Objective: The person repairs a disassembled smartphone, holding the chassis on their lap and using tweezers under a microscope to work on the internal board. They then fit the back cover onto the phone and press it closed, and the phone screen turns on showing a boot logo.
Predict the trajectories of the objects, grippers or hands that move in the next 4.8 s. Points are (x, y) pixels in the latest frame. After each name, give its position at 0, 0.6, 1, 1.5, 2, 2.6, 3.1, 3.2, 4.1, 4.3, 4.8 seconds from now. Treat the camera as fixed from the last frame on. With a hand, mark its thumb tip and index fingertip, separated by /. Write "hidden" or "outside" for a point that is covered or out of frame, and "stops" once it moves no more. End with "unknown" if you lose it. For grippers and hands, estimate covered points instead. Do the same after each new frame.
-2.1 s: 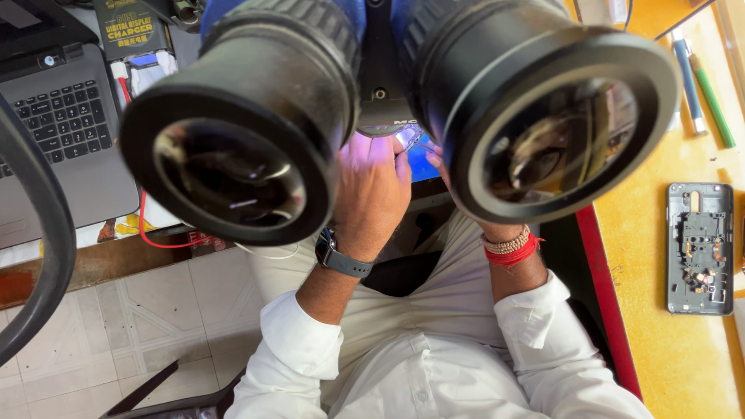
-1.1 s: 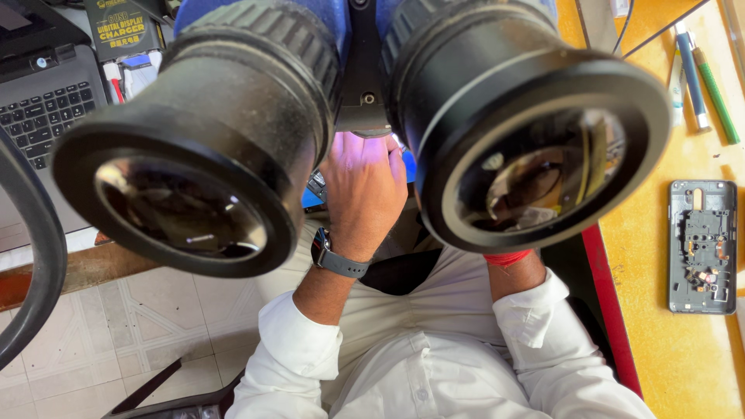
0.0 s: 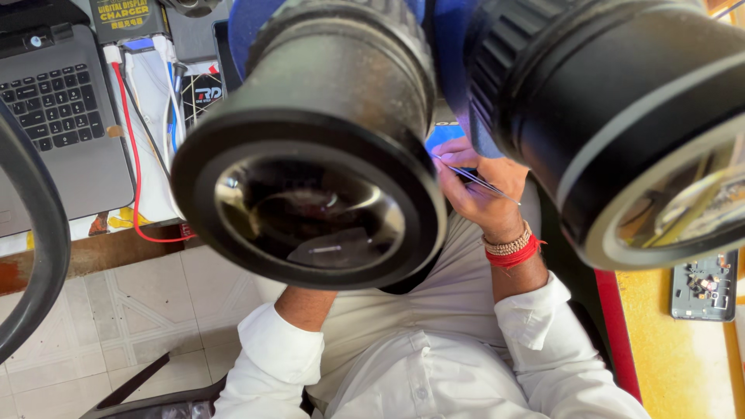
silver metal tweezers: (475, 180) (464, 179) (466, 175) (468, 176) (465, 174) (469, 176) (470, 178) (469, 178) (476, 182) (489, 188) (490, 190)
left hand: (377, 188)/(388, 156) (374, 205)/(382, 171) (362, 223)/(366, 187) (392, 187)/(402, 147) (398, 185)/(403, 145) (388, 190)/(405, 149) (378, 194)/(394, 157) (378, 194)/(394, 158) (369, 222)/(379, 191) (385, 207)/(387, 175) (387, 213)/(389, 184)
right hand: (440, 159)/(450, 159) (432, 166)/(443, 159) (434, 170)/(478, 147) (436, 168)/(457, 147) (434, 166)/(443, 157) (434, 167)/(442, 156) (434, 162)/(441, 159) (433, 162)/(441, 158) (440, 164)/(445, 159) (450, 154)/(454, 133) (431, 163)/(441, 135)

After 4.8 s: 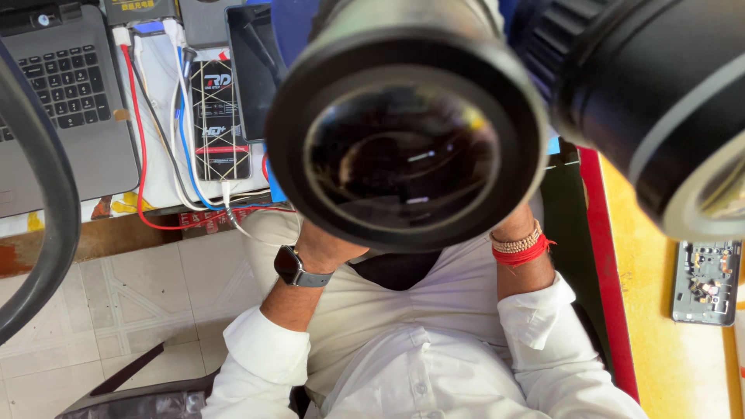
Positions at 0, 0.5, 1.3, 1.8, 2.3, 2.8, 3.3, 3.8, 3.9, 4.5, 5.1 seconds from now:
opened black smartphone: hidden hidden (416, 136) (397, 160) (380, 170) (393, 237) (416, 317) (415, 382) (420, 387) outside outside
silver metal tweezers: (501, 187) (502, 189) (482, 170) (528, 153) (505, 143) (469, 160) (442, 187) stops
left hand: (393, 208)/(396, 177) (401, 197)/(394, 155) (408, 181)/(416, 143) (401, 186)/(385, 143) (390, 195)/(355, 133) (402, 266)/(365, 222) (436, 363)/(385, 308) (409, 356)/(412, 349) (405, 353)/(406, 348) (440, 385)/(442, 379) outside
right hand: (440, 157)/(451, 129) (452, 160)/(461, 144) (442, 160)/(452, 153) (477, 133)/(487, 130) (482, 120)/(498, 125) (472, 164)/(486, 152) (445, 279)/(444, 288) (434, 346)/(430, 341) (433, 365)/(433, 341) outside outside

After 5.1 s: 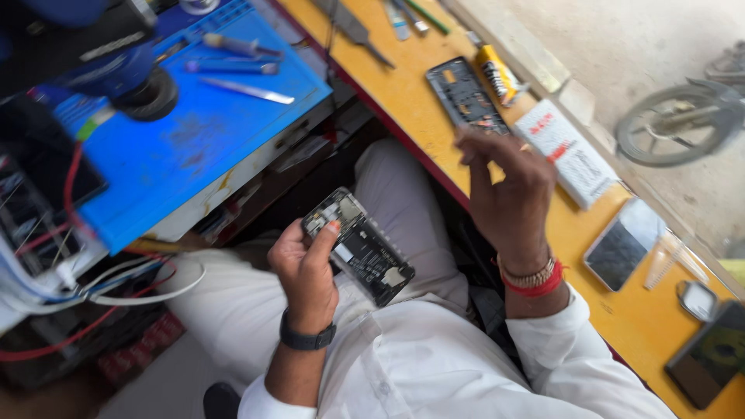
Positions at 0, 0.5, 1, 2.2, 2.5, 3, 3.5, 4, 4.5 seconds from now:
opened black smartphone: (359, 247) (326, 240) (318, 237) (310, 254) (314, 255) (302, 250) (259, 257) (258, 231) (219, 166)
left hand: (333, 223)/(333, 225) (291, 228)/(291, 227) (294, 225)/(293, 218) (285, 243)/(282, 260) (289, 244)/(287, 260) (266, 247)/(263, 250) (206, 255)/(198, 250) (208, 225)/(202, 222) (186, 180)/(187, 178)
right hand: (474, 155)/(465, 147) (327, 293)/(327, 210) (330, 279)/(330, 204) (323, 296)/(312, 226) (324, 299)/(314, 229) (317, 314)/(331, 216) (368, 241)/(349, 241) (295, 272)/(310, 189) (232, 209)/(185, 187)

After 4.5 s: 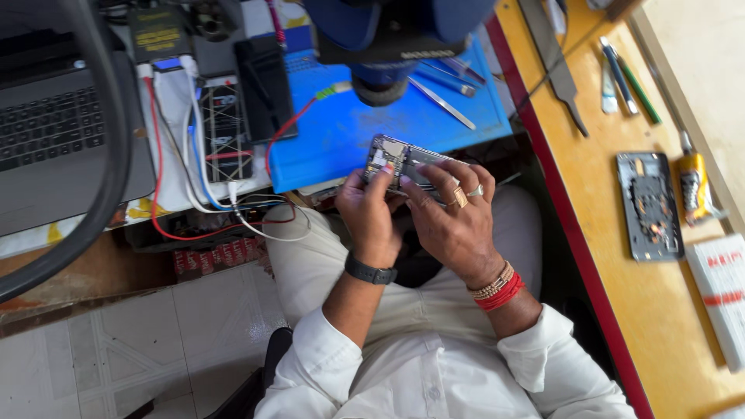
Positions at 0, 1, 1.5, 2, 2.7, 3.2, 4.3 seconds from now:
opened black smartphone: (417, 170) (410, 148) (420, 177) (413, 265) (423, 206) (367, 170) (346, 180)
left hand: (385, 167)/(384, 165) (371, 153)/(375, 159) (382, 177)/(379, 173) (395, 234)/(399, 222) (398, 203)/(396, 193) (335, 171)/(372, 160) (357, 188)/(359, 164)
right hand: (414, 202)/(404, 179) (394, 179)/(386, 164) (394, 201)/(399, 178) (483, 241)/(496, 223) (417, 191)/(425, 173) (361, 207)/(335, 191) (517, 222)/(504, 210)

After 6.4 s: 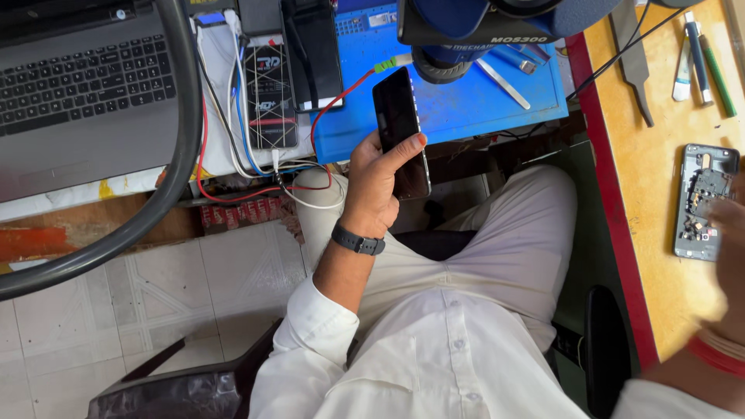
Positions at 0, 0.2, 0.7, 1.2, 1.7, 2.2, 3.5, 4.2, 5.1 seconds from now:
opened black smartphone: (402, 133) (405, 136) (380, 120) (370, 112) (376, 113) (383, 101) (378, 88) stops
small SIM card tray: hidden hidden (529, 85) (456, 77) (456, 77) (456, 77) hidden hidden hidden
left hand: (421, 139)/(413, 132) (416, 144)/(413, 131) (398, 133)/(391, 107) (390, 121)/(381, 104) (396, 118)/(384, 98) (410, 106)/(396, 85) (409, 95)/(390, 72) (402, 104)/(350, 55) (404, 104)/(354, 55)
right hand: (671, 187)/(685, 184) (522, 141)/(528, 132) (548, 101)/(556, 89) (737, 235)/(743, 233) (718, 234)/(728, 234) (562, 124)/(570, 119) (459, 78)/(477, 70) (452, 68)/(455, 56) (450, 73)/(446, 57)

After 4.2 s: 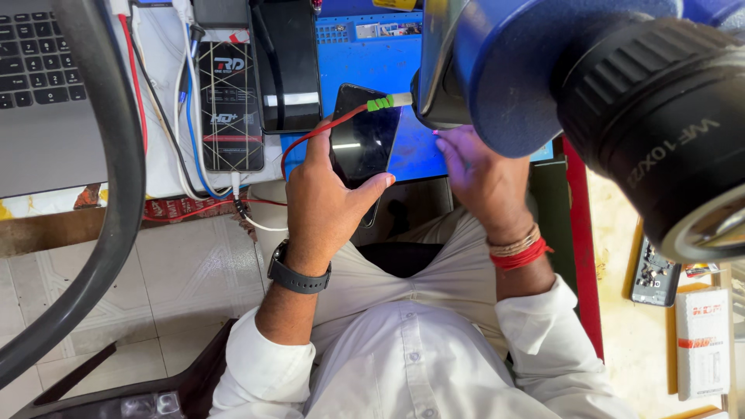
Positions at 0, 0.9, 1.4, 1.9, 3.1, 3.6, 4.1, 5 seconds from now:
opened black smartphone: (361, 151) (364, 151) (365, 160) (386, 195) (387, 226) (383, 226) (398, 236) (383, 236)
left hand: (389, 179)/(334, 118) (391, 177)/(338, 117) (394, 186)/(342, 126) (400, 227)/(384, 163) (408, 256)/(372, 185) (401, 253)/(366, 187) (411, 264)/(385, 196) (396, 263)/(377, 199)
right hand: (441, 142)/(446, 132) (438, 146)/(436, 131) (441, 134)/(454, 118) (453, 146)/(463, 142) (414, 262)/(416, 259) (415, 261)/(417, 251) (419, 267)/(423, 263) (411, 274)/(407, 272)

